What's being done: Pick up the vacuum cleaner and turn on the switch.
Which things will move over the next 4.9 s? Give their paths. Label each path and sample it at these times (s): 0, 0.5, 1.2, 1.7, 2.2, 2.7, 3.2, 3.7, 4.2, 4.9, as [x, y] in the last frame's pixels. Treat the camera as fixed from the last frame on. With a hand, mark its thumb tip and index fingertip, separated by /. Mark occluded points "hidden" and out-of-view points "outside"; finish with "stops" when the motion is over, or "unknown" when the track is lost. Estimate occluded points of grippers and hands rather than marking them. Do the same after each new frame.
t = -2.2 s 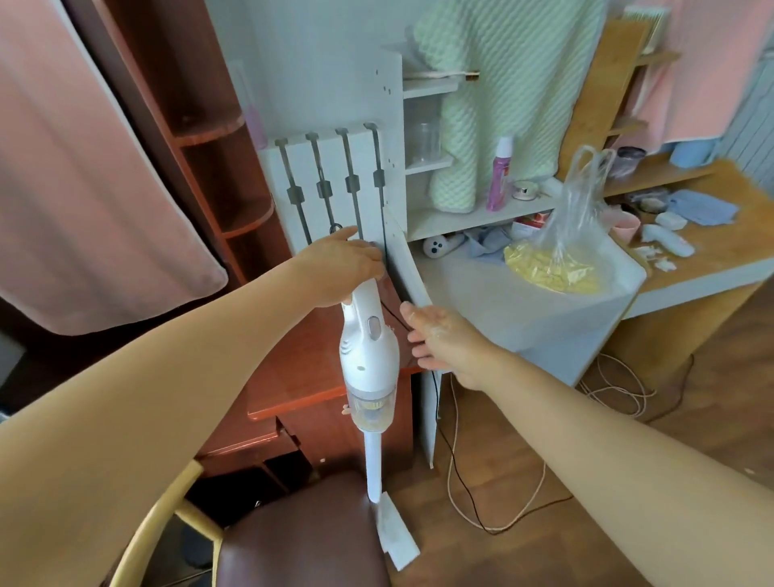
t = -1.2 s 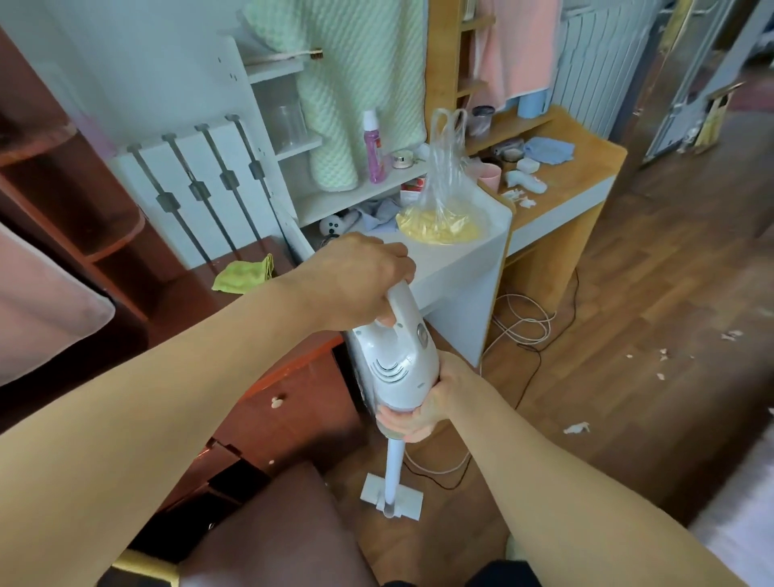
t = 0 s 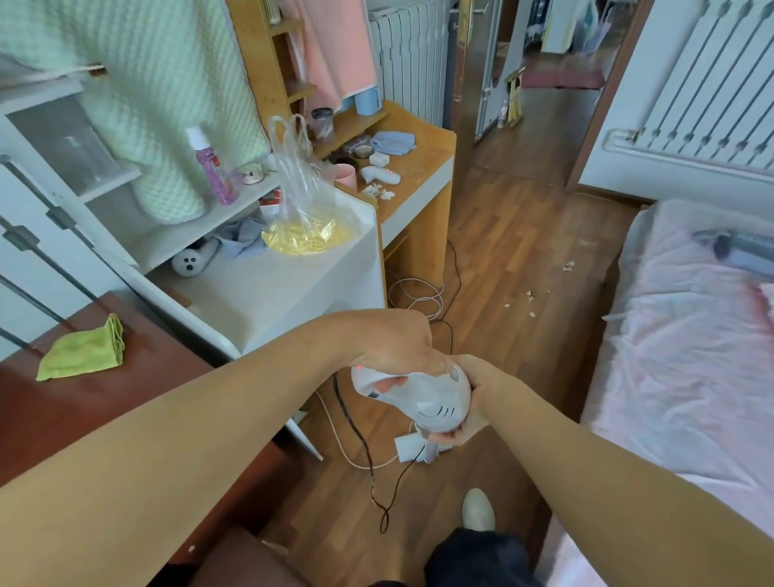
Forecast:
white corded stick vacuum cleaner: [431, 399] [451, 402] [455, 437] [460, 451] [459, 450] [438, 450] [456, 426] [475, 392] [500, 337] [521, 316]
left hand: [451, 357]/[405, 376] [458, 386]/[431, 387] [454, 428]/[427, 426] [453, 448]/[424, 439] [465, 430]/[430, 439] [410, 423]/[411, 422] [432, 396]/[439, 398] [454, 362]/[455, 367] [479, 308]/[487, 313] [499, 293]/[499, 299]
right hand: [417, 379]/[423, 398] [447, 372]/[439, 383] [451, 403]/[445, 411] [449, 418]/[444, 424] [450, 414]/[445, 420] [446, 419]/[439, 428] [469, 399]/[461, 407] [483, 366]/[481, 370] [507, 320]/[505, 320] [522, 300]/[521, 301]

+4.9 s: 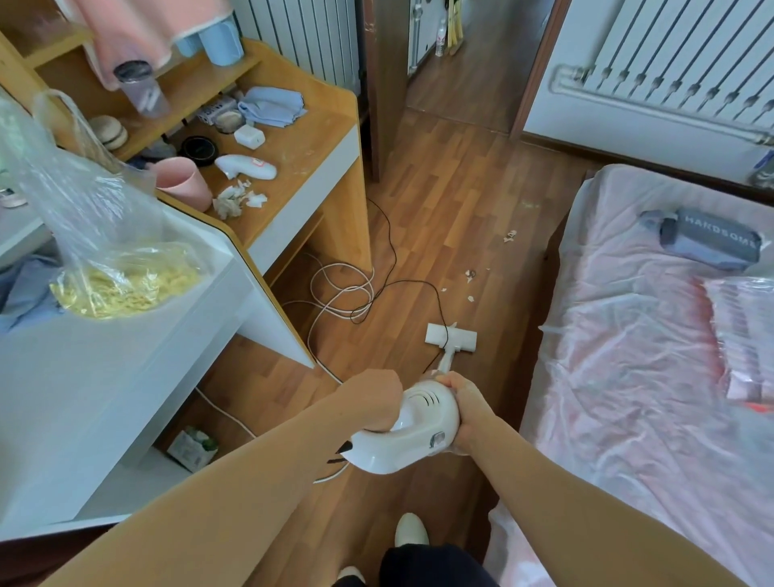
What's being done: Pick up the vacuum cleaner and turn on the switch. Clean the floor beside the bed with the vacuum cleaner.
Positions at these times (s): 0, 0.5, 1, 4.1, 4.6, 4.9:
white corded stick vacuum cleaner: [422, 420] [400, 410] [382, 418] hidden [365, 385] [365, 378]
left hand: [387, 399]/[391, 395] [371, 387]/[381, 390] [356, 394]/[367, 397] unknown
right hand: [427, 385]/[426, 385] [407, 374]/[404, 382] [401, 385]/[389, 393] unknown

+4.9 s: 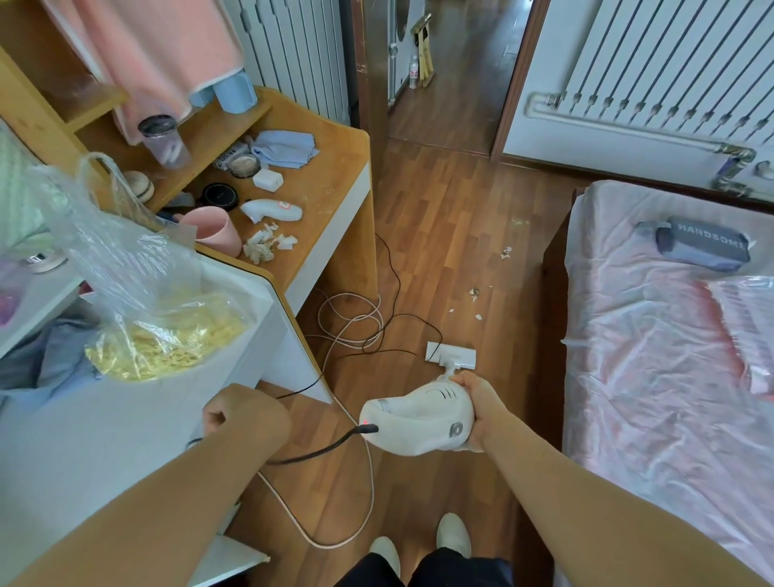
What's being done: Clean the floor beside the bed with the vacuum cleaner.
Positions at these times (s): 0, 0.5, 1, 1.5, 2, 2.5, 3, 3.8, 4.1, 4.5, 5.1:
white corded stick vacuum cleaner: [433, 415] [432, 426] [444, 418] [478, 360] [499, 320] [504, 300] [489, 281] [486, 267] [482, 283] [480, 278] [494, 248]
right hand: [443, 382]/[437, 387] [442, 389]/[431, 398] [454, 384]/[442, 394] [479, 335]/[469, 346] [496, 299]/[489, 310] [504, 279]/[495, 288] [493, 262]/[482, 272] [487, 248]/[479, 262] [482, 264]/[476, 283] [476, 259]/[473, 279] [490, 229]/[489, 248]

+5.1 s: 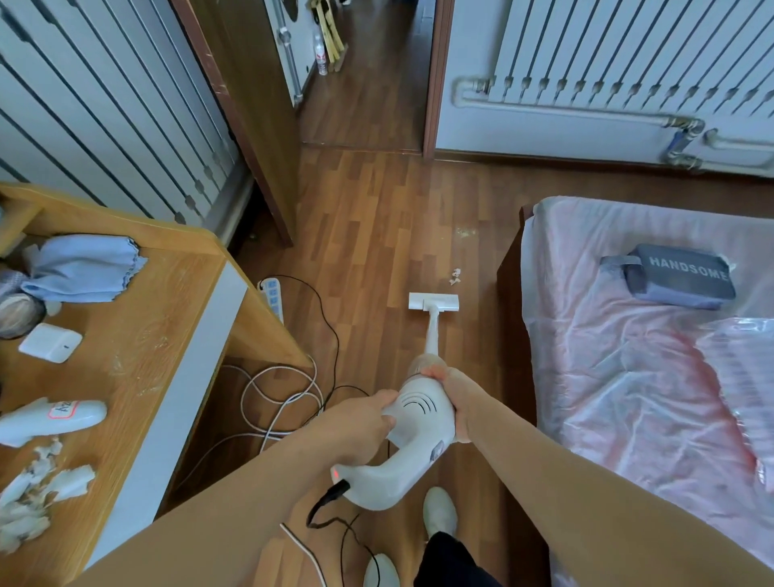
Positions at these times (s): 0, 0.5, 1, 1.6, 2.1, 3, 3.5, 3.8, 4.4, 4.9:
white corded stick vacuum cleaner: [422, 418] [451, 380] [460, 453] outside [420, 486] [469, 320] [430, 317] [373, 349] [354, 353] [368, 282]
left hand: [387, 413]/[393, 384] [429, 370]/[426, 351] [438, 442]/[438, 415] outside/[361, 573] [391, 483]/[401, 456] [448, 304]/[447, 293] [408, 305]/[406, 292] unknown
right hand: [414, 372]/[419, 389] [439, 344]/[439, 363] [451, 404]/[448, 427] [375, 537]/[370, 559] [417, 437]/[411, 454] [463, 295]/[461, 313] [418, 292]/[419, 310] [359, 314]/[364, 326] [342, 325]/[346, 341] [356, 260]/[363, 274]

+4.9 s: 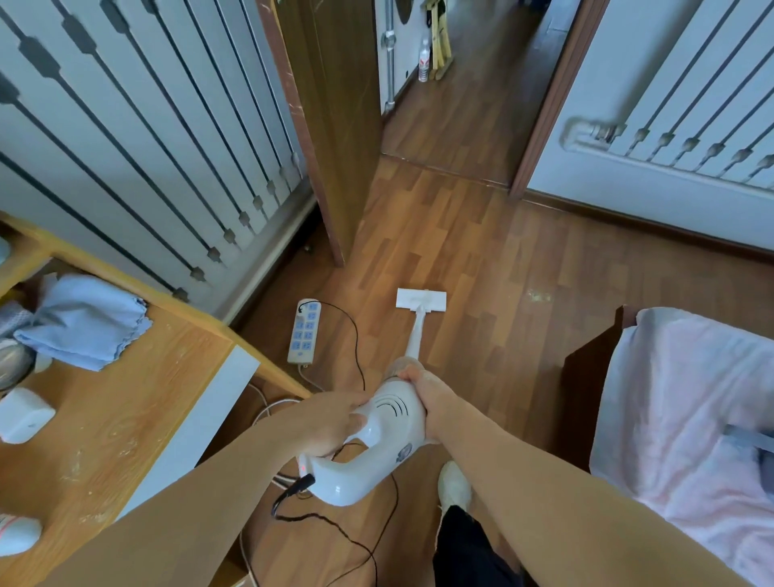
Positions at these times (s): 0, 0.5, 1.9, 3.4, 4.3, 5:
white corded stick vacuum cleaner: [394, 419] [468, 320] [476, 381] [530, 287] [509, 247] [553, 200]
left hand: [366, 408]/[379, 392] [448, 303]/[455, 293] [457, 361]/[466, 346] [524, 254]/[537, 259] [500, 209]/[510, 211] [552, 166]/[556, 178]
right hand: [389, 376]/[396, 384] [464, 290]/[460, 302] [482, 349]/[472, 365] [539, 262]/[525, 289] [518, 228]/[512, 255] [564, 190]/[550, 208]

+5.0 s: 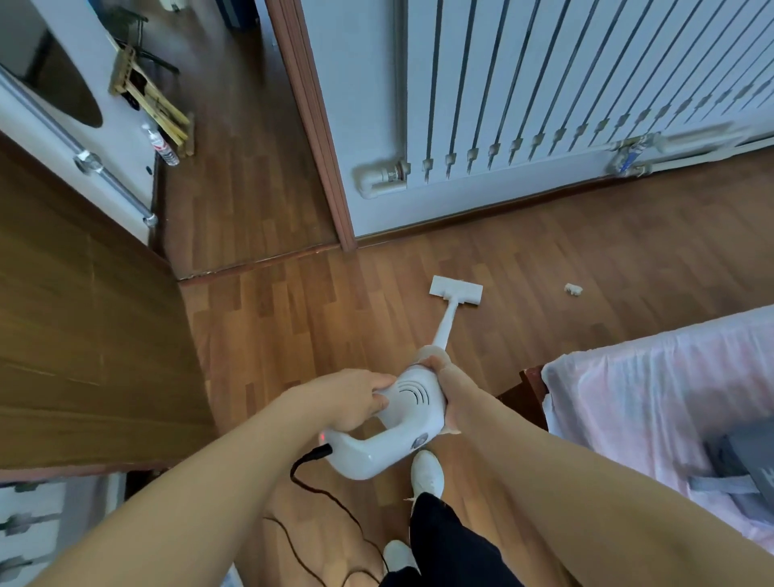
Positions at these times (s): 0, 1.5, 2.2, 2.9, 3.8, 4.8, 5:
white corded stick vacuum cleaner: [412, 405] [259, 337] [247, 336] [264, 304] [298, 326] [438, 322] [439, 302]
left hand: [387, 394]/[400, 385] [222, 324]/[240, 323] [203, 319]/[226, 322] [223, 285]/[246, 287] [268, 296]/[292, 300] [427, 282]/[441, 291] [428, 263]/[443, 273]
right hand: [413, 366]/[410, 383] [262, 301]/[275, 315] [253, 304]/[268, 321] [275, 274]/[289, 290] [318, 300]/[325, 318] [461, 300]/[450, 316] [463, 288]/[451, 304]

